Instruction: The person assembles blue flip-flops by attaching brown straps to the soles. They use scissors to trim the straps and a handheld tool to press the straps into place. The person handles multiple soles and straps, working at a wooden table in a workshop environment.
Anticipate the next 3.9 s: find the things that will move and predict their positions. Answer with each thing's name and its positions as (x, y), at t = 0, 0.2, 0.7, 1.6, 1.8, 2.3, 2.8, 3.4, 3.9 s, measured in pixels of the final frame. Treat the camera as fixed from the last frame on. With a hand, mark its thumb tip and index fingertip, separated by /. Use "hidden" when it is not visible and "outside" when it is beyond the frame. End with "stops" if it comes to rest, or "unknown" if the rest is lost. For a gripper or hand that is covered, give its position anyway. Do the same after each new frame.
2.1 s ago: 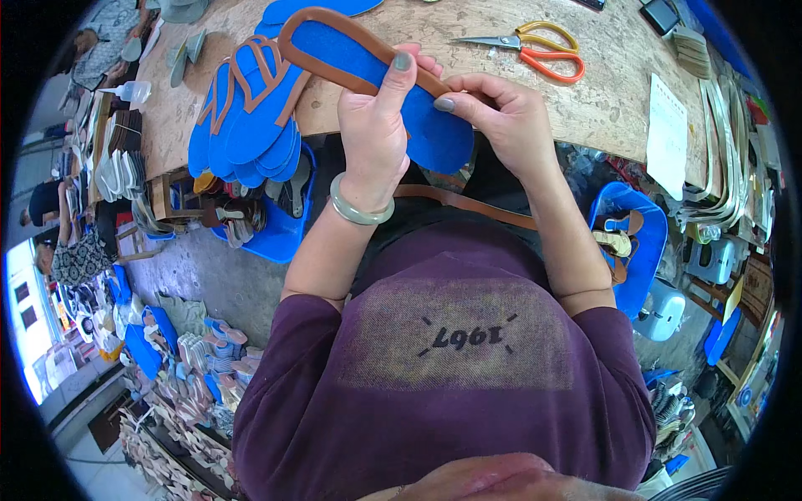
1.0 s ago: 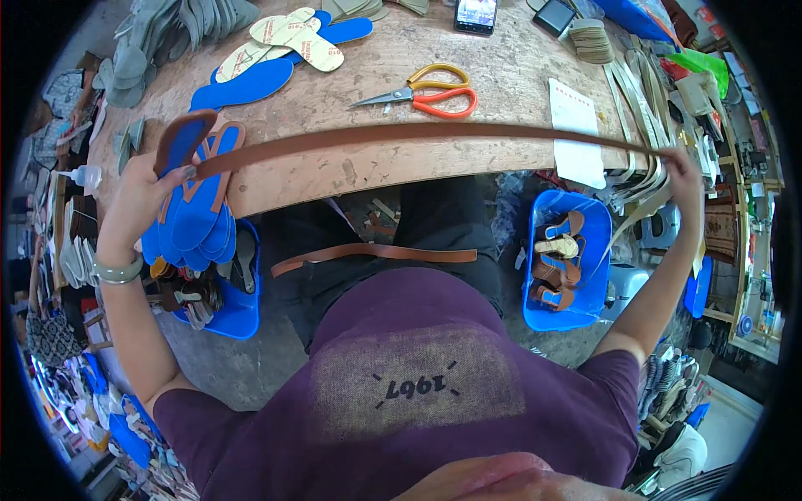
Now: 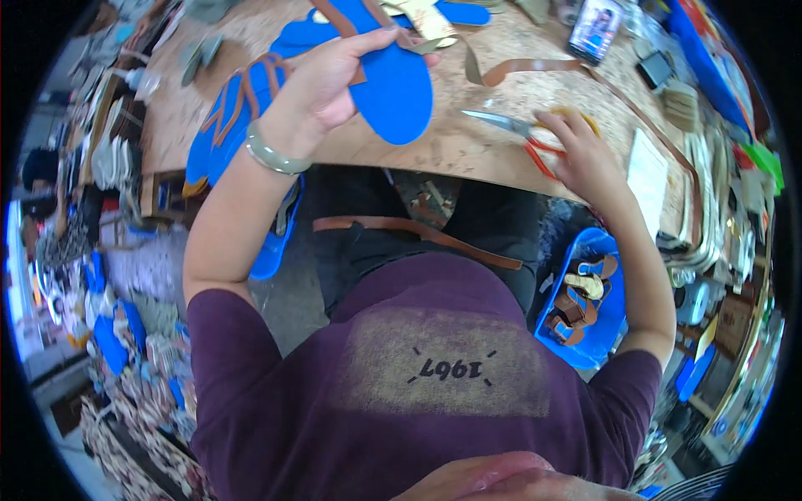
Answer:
orange and yellow scissors: (533, 132) (553, 188) (444, 201) (573, 142) stops
long brown strap: (583, 66) (558, 61) (569, 65) (598, 71) (598, 71) (598, 71) (598, 71) (617, 84) (584, 121)
blue sole with cream backing: (378, 63) (349, 85) (396, 197) (375, 121) (340, 124) (287, 122) (307, 101) stops
blue sole with cream backing: (301, 38) (301, 38) (301, 38) (301, 38) (301, 38) (334, 37) (371, 131) (369, 129) (397, 112)
left hand: (391, 28)/(415, 37) (368, 60)/(388, 64) (398, 148)/(399, 132) (408, 119)/(427, 120) (366, 118)/(378, 114) (314, 130)/(301, 88) (334, 118)/(371, 104) (345, 90)/(377, 84) (382, 81)/(395, 74)
right hand: (553, 154)/(541, 113) (549, 230)/(543, 164) (417, 233)/(433, 178) (427, 133)/(418, 128) (382, 133)/(379, 138) (365, 34)/(384, 20) (383, 76)/(360, 51) (468, 134)/(459, 125) (459, 90)/(451, 78)

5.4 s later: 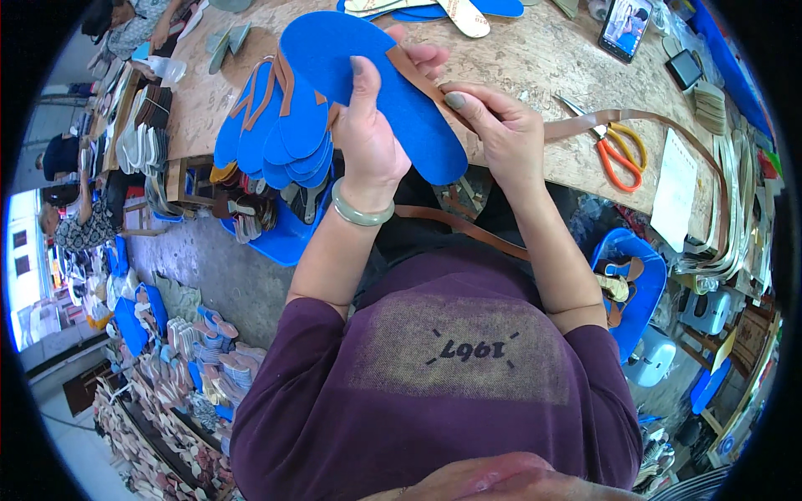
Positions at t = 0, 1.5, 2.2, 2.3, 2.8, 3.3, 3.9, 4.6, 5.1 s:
long brown strap: (608, 116) (648, 129) (628, 124) (622, 123) (614, 144) (610, 149) (614, 147) (611, 149) (566, 71)
blue sole with cream backing: (382, 98) (423, 123) (457, 128) (453, 120) (447, 119) (443, 117) (426, 93) (420, 93) (496, 67)
left hand: (348, 60)/(397, 29) (478, 125)/(475, 92) (456, 63)/(484, 72) (439, 52)/(471, 51) (456, 64)/(456, 50) (446, 59)/(451, 43) (442, 83)/(459, 79) (465, 111)/(471, 96) (464, 66)/(475, 52)
right hand: (451, 98)/(444, 88) (513, 53)/(502, 35) (506, 70)/(502, 53) (491, 84)/(487, 69) (459, 108)/(455, 94) (466, 126)/(463, 116) (485, 106)/(477, 101) (476, 116)/(468, 109) (634, 51)/(634, 34)

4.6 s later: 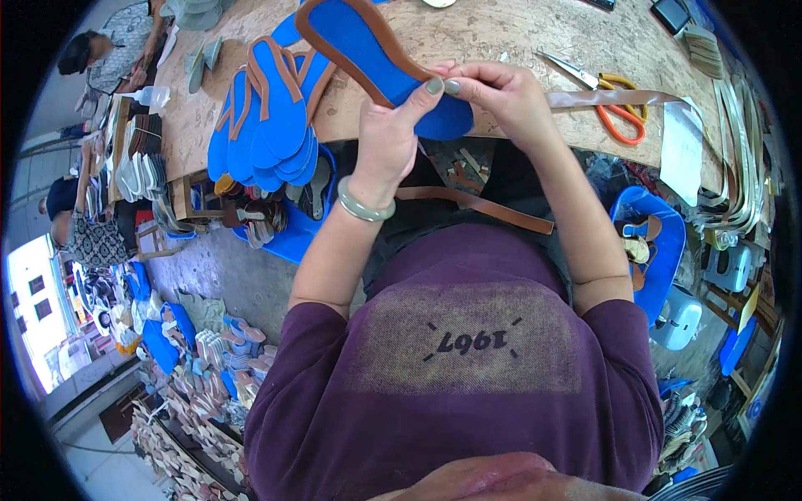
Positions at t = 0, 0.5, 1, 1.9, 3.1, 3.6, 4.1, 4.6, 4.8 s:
orange and yellow scissors: (601, 91) (601, 91) (590, 87) (520, 137) (574, 80) stops
long brown strap: (601, 98) (543, 26) (610, 63) (625, 65) (614, 62) (643, 75) (673, 85) (694, 109) (704, 123)
blue sole with cream backing: (388, 73) (469, 33) (416, 37) (475, 96) (364, 54) (322, 77) stops
blue sole with cream backing: outside outside outside outside outside outside outside (443, 3) (563, 78)
left hand: (436, 81)/(441, 66) (432, 38)/(442, 21) (431, 28)/(438, 34) (451, 77)/(452, 55) (384, 50)/(384, 46) outside outside outside (479, 25)/(487, 18)
right hand: (452, 85)/(443, 80) outside (623, 113)/(605, 75) (479, 129)/(485, 116) (401, 61)/(406, 66) (430, 19)/(433, 14) (458, 25)/(466, 22) (487, 6)/outside (508, 15)/(501, 9)

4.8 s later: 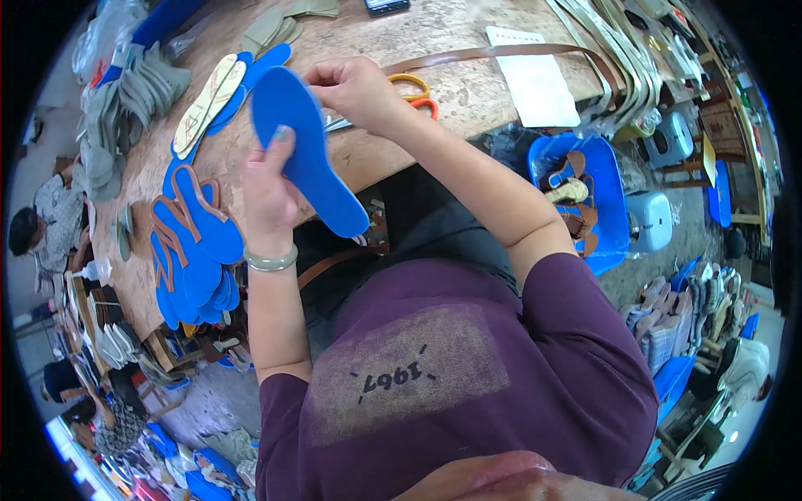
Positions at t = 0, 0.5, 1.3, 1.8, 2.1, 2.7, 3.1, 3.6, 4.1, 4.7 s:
long brown strap: (501, 51) (481, 165) (373, 145) (338, 160) (333, 156) (348, 177) (305, 154) (311, 165) (314, 187) (317, 187)
blue sole with cream backing: (305, 153) (327, 196) (298, 195) (226, 222) (246, 196) (263, 189) (258, 192) (259, 193) (241, 214) (227, 220)
left hand: (275, 124)/(284, 109) (269, 217)/(281, 218) (310, 184)/(325, 158) (248, 177)/(256, 159) (260, 174)/(264, 151) (290, 163)/(300, 137) (255, 157)/(287, 125) (284, 160)/(295, 138) (263, 170)/(275, 158) (262, 178)/(268, 158)
right hand: (297, 95)/(293, 91) (539, 18)/(541, 11) (352, 121)/(337, 89) (312, 140)/(306, 132) (318, 142)/(312, 134) (315, 155)/(312, 156) (325, 155)/(316, 143) (322, 176)/(319, 168) (341, 183)/(337, 176) (339, 180)/(334, 175)

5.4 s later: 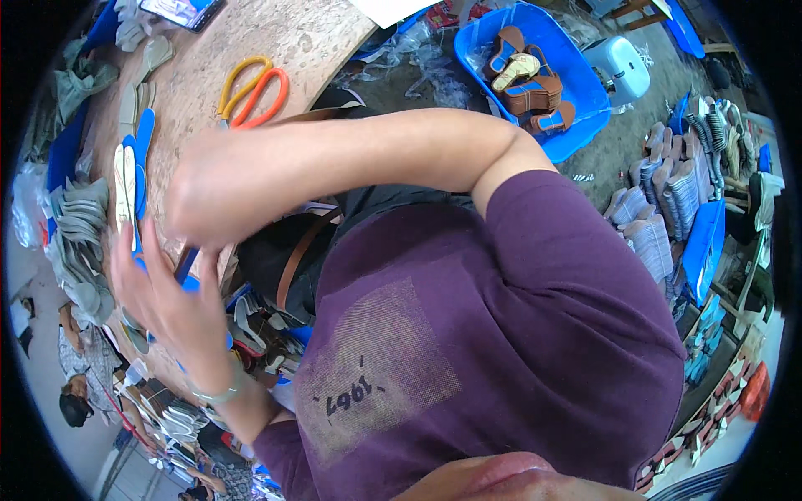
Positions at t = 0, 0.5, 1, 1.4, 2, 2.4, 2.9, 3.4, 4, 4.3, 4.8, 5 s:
orange and yellow scissors: (244, 103) (244, 103) (244, 103) (244, 103) (244, 103) (244, 103) (244, 103) (244, 103) (244, 103) (244, 103) (232, 120) (216, 124)
long brown strap: (301, 118) (222, 158) (206, 165) (189, 212) (188, 246) (197, 248) (192, 260) (261, 175) (227, 242) (275, 255) (206, 266) (197, 256)
blue sole with cream backing: (186, 266) (216, 212) (222, 240) (204, 241) (207, 258) (196, 286) (197, 290) (201, 299) (214, 323) (232, 304) (182, 289) (163, 300)
left hand: (192, 259)/(171, 236) (234, 198)/(232, 162) (184, 206)/(206, 185) (143, 248)/(157, 207) (151, 261)/(143, 247) (143, 307)/(127, 273) (162, 291)/(167, 273) (164, 301)/(166, 277) (216, 288)/(209, 274) (217, 324)/(217, 307) (172, 283)/(180, 263) (151, 290)/(156, 264)
right hand: (210, 228)/(203, 221) (186, 150)/(179, 146) (176, 171)/(172, 166) (195, 211)/(192, 204) (202, 232)/(198, 226) (200, 265)/(191, 257) (209, 249)/(204, 244) (222, 266)/(213, 255) (230, 232)/(216, 228) (355, 182)/(332, 177) (250, 97)/(206, 104) (220, 176)/(198, 142)

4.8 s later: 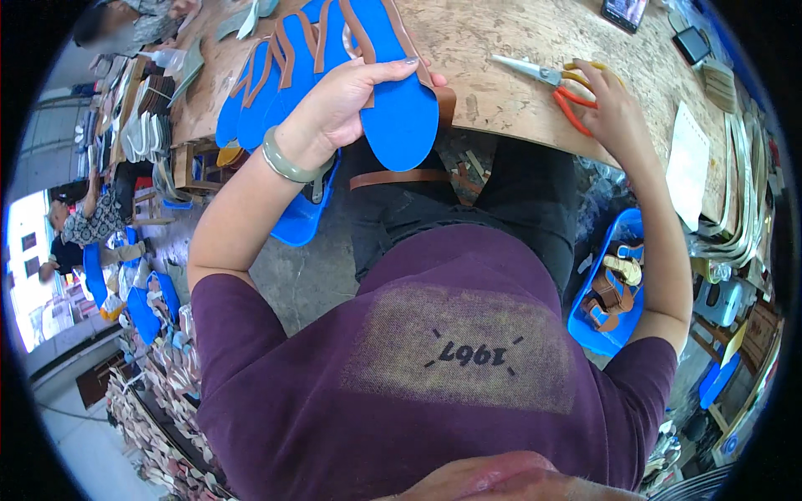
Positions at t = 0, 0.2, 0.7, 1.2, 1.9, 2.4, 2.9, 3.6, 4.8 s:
orange and yellow scissors: (561, 81) (583, 85) (699, 138) (630, 80) (476, 163) (526, 130) (605, 102) stops
long brown strap: (445, 103) (484, 101) (476, 112) (506, 26) (526, 27) (542, 30) (542, 30) (553, 27) (629, 84)
blue sole with cream backing: (391, 73) (397, 59) (211, 69) (318, 57) (369, 135) (341, 83) (391, 71) (313, 50) (313, 50)
blue sole with cream backing: outside outside outside outside outside outside outside outside (428, 64)
left hand: (412, 62)/(432, 66) (448, 50)/(472, 51) (246, 85)/(261, 68) (381, 57)/(385, 44) (407, 100)/(391, 86) (374, 74)/(382, 62) (442, 77)/(459, 73) outside (426, 46)/(448, 7)
right hand: (591, 99)/(580, 59) (550, 104)/(552, 61) (685, 170)/(675, 104) (618, 91)/(610, 56) (450, 210)/(465, 148) (518, 163)/(525, 119) (470, 93)/(463, 97) (492, 139)/(475, 126) (465, 96)/(459, 89)

